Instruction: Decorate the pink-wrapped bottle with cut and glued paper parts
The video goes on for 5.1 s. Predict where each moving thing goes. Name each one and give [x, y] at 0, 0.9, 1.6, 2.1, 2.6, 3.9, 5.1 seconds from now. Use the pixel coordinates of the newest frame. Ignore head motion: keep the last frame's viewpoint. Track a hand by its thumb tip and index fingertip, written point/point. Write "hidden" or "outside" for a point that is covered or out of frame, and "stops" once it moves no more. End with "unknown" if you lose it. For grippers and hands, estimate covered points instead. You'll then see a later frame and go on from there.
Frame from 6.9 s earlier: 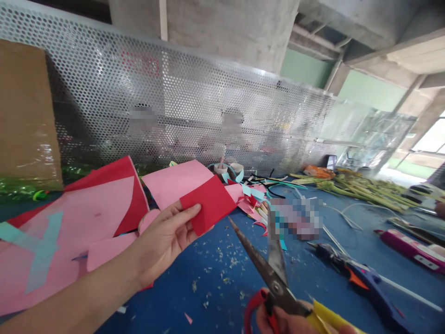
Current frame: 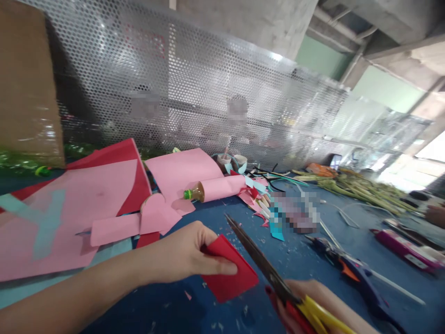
red paper square: [230, 273] [214, 251] [240, 277] [243, 278] [242, 274] [242, 276] [244, 280]
red paper square: hidden [233, 236] [203, 227] stops
scissors with red and yellow handles: [282, 288] [294, 246] stops
left hand: [238, 275]/[242, 273] [224, 227]/[222, 224] [250, 307]/[237, 279] [238, 311]/[234, 317] [237, 306]/[245, 321] [233, 307]/[235, 316] [234, 302]/[238, 315]
right hand: [291, 318]/[280, 312] [228, 244]/[229, 250] [256, 280]/[244, 287] [259, 305]/[258, 308] [258, 297]/[257, 297] [251, 307]/[249, 311] [262, 303]/[263, 315]

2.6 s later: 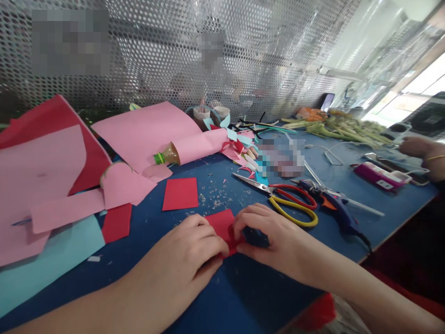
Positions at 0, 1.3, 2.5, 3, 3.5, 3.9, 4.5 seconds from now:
left hand: [219, 258]/[227, 268] [216, 259]/[217, 267] [216, 255]/[221, 264] [218, 257]/[221, 269] [215, 255]/[223, 274] [215, 251]/[223, 272] [205, 249]/[212, 271]
right hand: [240, 246]/[239, 246] [232, 257]/[231, 259] [244, 250]/[244, 261] [243, 253]/[248, 261] [244, 254]/[246, 259] [241, 258]/[239, 263] [242, 250]/[239, 256]

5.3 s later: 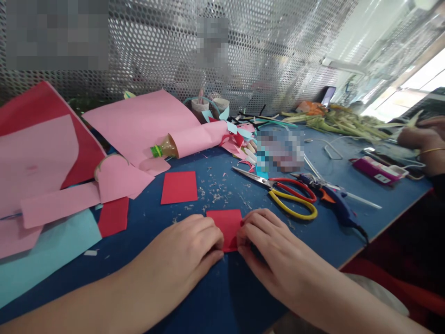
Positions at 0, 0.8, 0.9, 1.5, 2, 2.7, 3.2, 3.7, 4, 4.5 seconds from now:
left hand: [218, 250]/[219, 255] [223, 245]/[223, 253] [224, 244]/[224, 252] [211, 244]/[223, 251] [213, 243]/[220, 257] [207, 236]/[217, 254] [212, 240]/[220, 250] [213, 239]/[218, 250] [211, 235]/[214, 250] [204, 233]/[215, 248]

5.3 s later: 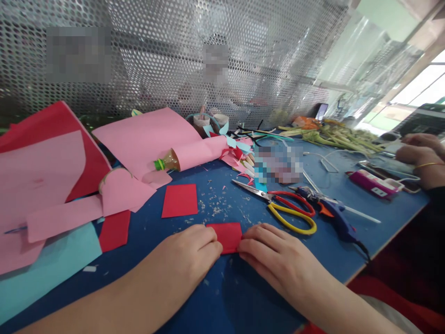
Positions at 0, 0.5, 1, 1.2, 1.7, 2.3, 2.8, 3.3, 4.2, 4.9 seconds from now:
red paper square: [227, 237] [227, 235] [227, 235] [227, 234] [227, 234] [226, 234] [227, 233] [227, 233] [230, 229] [220, 221]
left hand: [207, 247]/[217, 262] [202, 242]/[218, 251] [201, 242]/[219, 248] [210, 242]/[219, 251] [210, 244]/[217, 254] [211, 244]/[218, 251] [216, 244]/[216, 252] [212, 242]/[214, 252] [216, 232]/[218, 240] [211, 216]/[210, 223]
right hand: [244, 249]/[241, 259] [241, 245]/[239, 251] [241, 247]/[241, 254] [240, 246]/[238, 251] [243, 245]/[240, 249] [244, 243]/[240, 247] [243, 240]/[239, 244] [245, 237]/[240, 245] [247, 228]/[241, 231] [237, 207]/[225, 199]

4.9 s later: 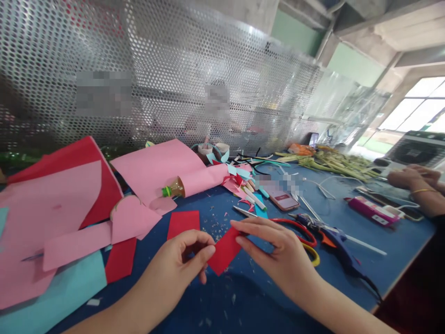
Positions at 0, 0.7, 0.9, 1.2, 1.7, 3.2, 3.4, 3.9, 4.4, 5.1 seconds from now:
red paper square: [225, 250] [226, 256] [226, 252] [227, 252] [229, 252] [224, 262] stops
left hand: [216, 245]/[215, 252] [220, 252]/[217, 261] [217, 250]/[216, 258] [217, 252]/[215, 261] [214, 253]/[219, 257] [214, 271]/[218, 283] [212, 274]/[217, 285] [207, 275]/[213, 283] [207, 272]/[211, 291] [203, 273]/[214, 288]
right hand: [240, 236]/[230, 228] [236, 241]/[231, 237] [234, 245]/[234, 231] [237, 246]/[237, 239] [242, 244]/[247, 243] [236, 274]/[236, 279] [234, 270]/[233, 278] [235, 272]/[235, 280] [234, 267]/[232, 277] [234, 271]/[232, 278]

